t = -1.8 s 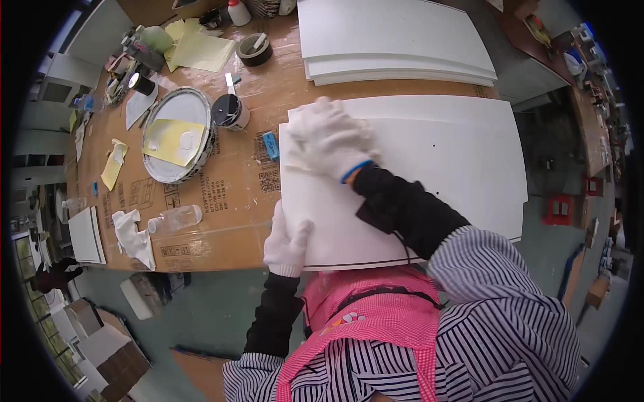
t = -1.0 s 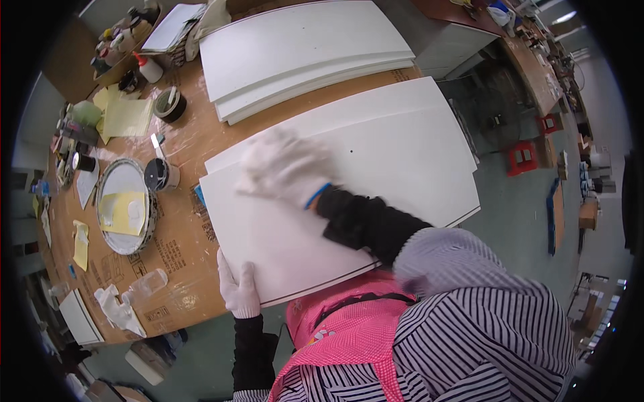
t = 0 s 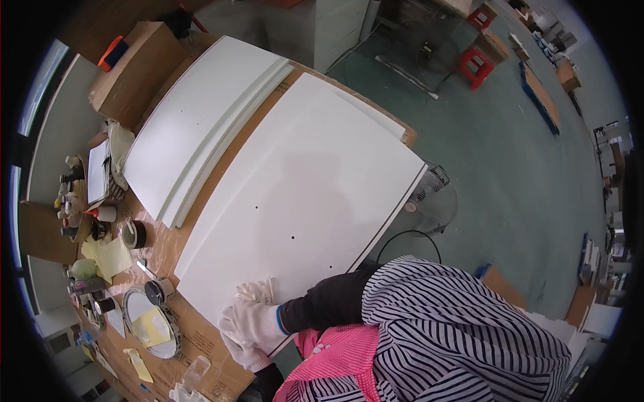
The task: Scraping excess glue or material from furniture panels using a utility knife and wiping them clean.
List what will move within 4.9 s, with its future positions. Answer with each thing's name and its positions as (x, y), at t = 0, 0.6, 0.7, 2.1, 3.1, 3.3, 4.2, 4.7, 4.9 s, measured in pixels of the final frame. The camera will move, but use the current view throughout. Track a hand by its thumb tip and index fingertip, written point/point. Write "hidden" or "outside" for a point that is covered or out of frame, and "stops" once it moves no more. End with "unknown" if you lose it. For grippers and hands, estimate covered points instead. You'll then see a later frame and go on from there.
white wiping rag: (249, 305) (312, 261) (336, 248) (338, 157) (295, 269) (376, 148) (363, 167) (349, 128) (302, 135)
white panel with three holes: (294, 229) (286, 226) (286, 226) (291, 227) (297, 227) (299, 227) (298, 230) (293, 233) (287, 248)
left hand: (238, 334)/(221, 325) (230, 330)/(226, 324) (230, 331)/(227, 325) (231, 333)/(229, 326) (232, 334)/(231, 328) (235, 334)/(234, 326) stops
right hand: (241, 312)/(228, 296) (298, 281)/(296, 270) (332, 264)/(327, 250) (322, 174)/(320, 150) (293, 258)/(287, 242) (369, 168)/(363, 146) (360, 180)/(352, 159) (330, 122)/(333, 112) (285, 137)/(289, 130)

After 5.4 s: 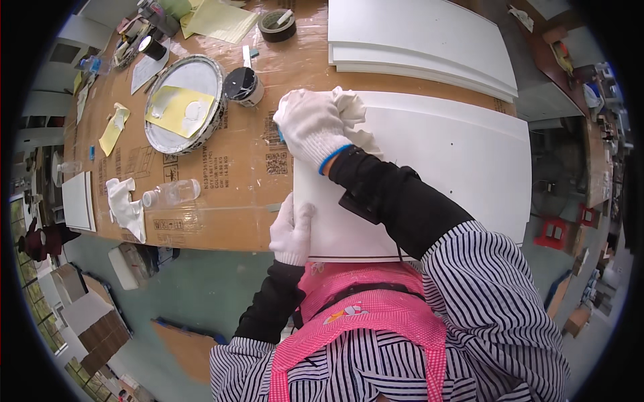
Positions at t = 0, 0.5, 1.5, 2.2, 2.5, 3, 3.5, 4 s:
white wiping rag: (337, 116) (527, 170) (380, 149) (506, 216) (366, 182) (517, 175) (311, 156) (524, 161)
white panel with three holes: (423, 186) (426, 185) (385, 182) (411, 190) (422, 189) (414, 186) (427, 185) (434, 185)
left hand: (307, 205)/(298, 190) (305, 208)/(295, 192) (268, 206)/(307, 206) (277, 195)/(306, 199) (286, 198)/(292, 193) (285, 206)/(290, 206) (277, 209)/(276, 200) (272, 207)/(279, 200)
right hand: (299, 125)/(299, 114) (514, 146)/(518, 146) (372, 146)/(368, 129) (502, 207)/(512, 202) (348, 182)/(356, 163) (513, 160)/(520, 163) (275, 165)/(273, 157) (521, 154)/(526, 155)

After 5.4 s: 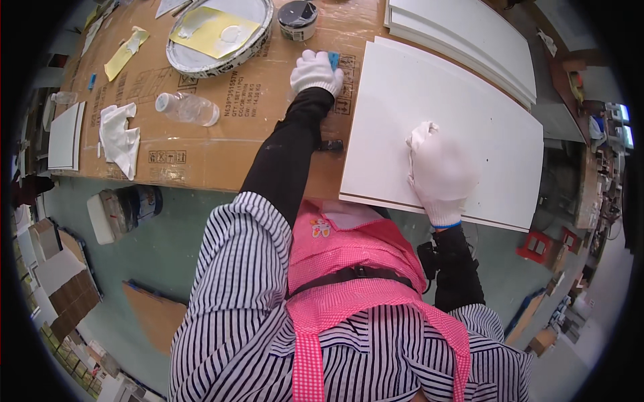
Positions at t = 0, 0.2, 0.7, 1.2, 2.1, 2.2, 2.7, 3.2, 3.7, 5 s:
white wiping rag: (425, 146) (430, 153) (426, 152) (427, 155) (437, 166) stops
blue eraser block: (333, 60) (317, 86) (323, 204) (328, 201) (376, 229) (361, 218) (345, 212) (350, 214) (401, 233) (396, 223)
left hand: (343, 71)/(320, 57) (320, 94)/(312, 79) (330, 211)/(319, 190) (333, 205)/(320, 187) (304, 246)/(289, 202) (302, 239)/(287, 203) (306, 236)/(296, 208) (307, 214)/(300, 192) (354, 184)/(346, 199) (276, 185)/(303, 206)
right hand: (417, 155)/(431, 131) (420, 156)/(431, 133) (421, 156)/(432, 131) (419, 158)/(433, 130) (375, 234)/(372, 216) (364, 224)/(362, 208) (358, 219)/(354, 202) (364, 220)/(356, 204) (397, 238)/(405, 219) (387, 227)/(398, 209)

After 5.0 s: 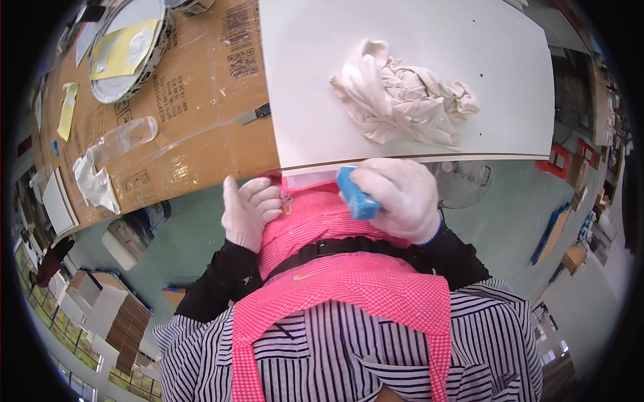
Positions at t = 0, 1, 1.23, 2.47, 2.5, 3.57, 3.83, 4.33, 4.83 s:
white wiping rag: (402, 98) (402, 98) (402, 98) hidden hidden hidden hidden hidden (365, 119)
white panel with three holes: (418, 68) (431, 73) (426, 64) (481, 55) (484, 55) (489, 23) (504, 31) (516, 101) (475, 25)
blue eraser block: (357, 193) (507, 166) (547, 170) (539, 124) (539, 124) (491, 101) (480, 149) (474, 203) (501, 181)
left hand: (229, 174)/(267, 182) (192, 159)/(225, 155) (186, 151)/(219, 145) (388, 92)/(396, 59) (397, 98)/(407, 64) (445, 168)/(463, 141) (452, 191)/(468, 166) (457, 205)/(472, 183) (351, 61)/(377, 63)
right hand: (355, 192)/(356, 173) (498, 157)/(509, 159) (547, 160)/(547, 170) (541, 125)/(532, 127) (541, 125)/(532, 128) (495, 102)/(478, 94) (484, 151)/(469, 143) (476, 210)/(469, 194) (492, 185)/(490, 172)

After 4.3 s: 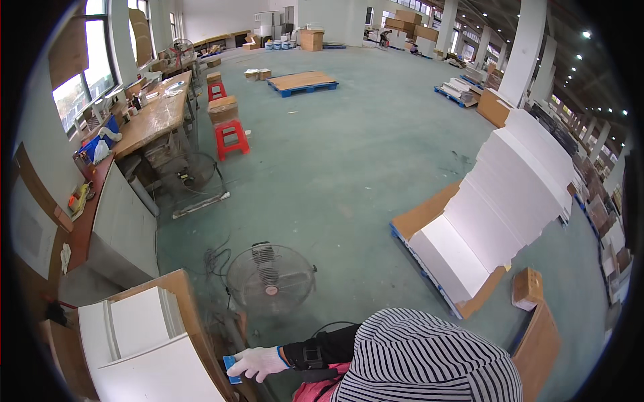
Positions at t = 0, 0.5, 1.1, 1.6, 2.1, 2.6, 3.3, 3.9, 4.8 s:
white wiping rag: hidden outside outside outside outside outside outside (115, 308) outside
white panel with three holes: (161, 380) (154, 386) (168, 384) (125, 375) (119, 379) stops
blue eraser block: (232, 369) (207, 351) (173, 334) (91, 298) (82, 302) (137, 400) outside outside outside
left hand: (246, 370)/(228, 361) outside outside outside outside (138, 394)/(144, 395) outside outside outside
right hand: (231, 373)/(230, 372) (213, 361)/(209, 359) (170, 337)/(175, 338) (86, 297)/(91, 300) (77, 305)/(86, 307) (129, 392)/(120, 387) outside (111, 312)/(110, 306) outside

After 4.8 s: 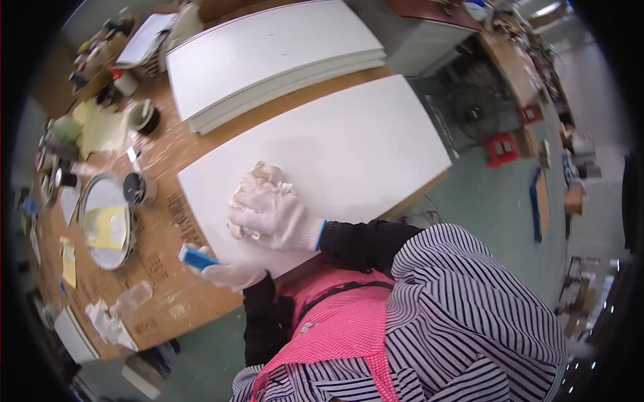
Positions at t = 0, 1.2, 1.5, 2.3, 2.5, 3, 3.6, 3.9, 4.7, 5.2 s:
white wiping rag: (259, 196) (450, 172) (307, 230) (174, 256) stops
blue eraser block: (197, 259) (202, 226) (199, 227) (178, 324) (172, 325) (152, 326) (164, 309) (164, 309) (167, 306) (183, 300)
utility blade with black grip: (210, 276) (210, 276) (210, 276) (210, 276) (249, 257) (380, 192) (329, 244) (343, 234) (353, 224) (279, 267)
left hand: (200, 273)/(188, 250) (202, 240)/(209, 222) (186, 238)/(204, 223) (176, 340)/(188, 315) (171, 343)/(182, 316) (151, 347)/(164, 314) (160, 330)/(180, 301) (160, 326)/(179, 302) (162, 324)/(182, 302) (175, 318)/(197, 296)
right hand: (251, 223)/(240, 214) (427, 183)/(436, 164) (296, 266)/(294, 254) (216, 253)/(216, 249) (223, 275)/(223, 270) (376, 210)/(374, 183) (334, 260)/(326, 249) (346, 237)/(344, 217) (352, 230)/(352, 210) (280, 272)/(267, 254)

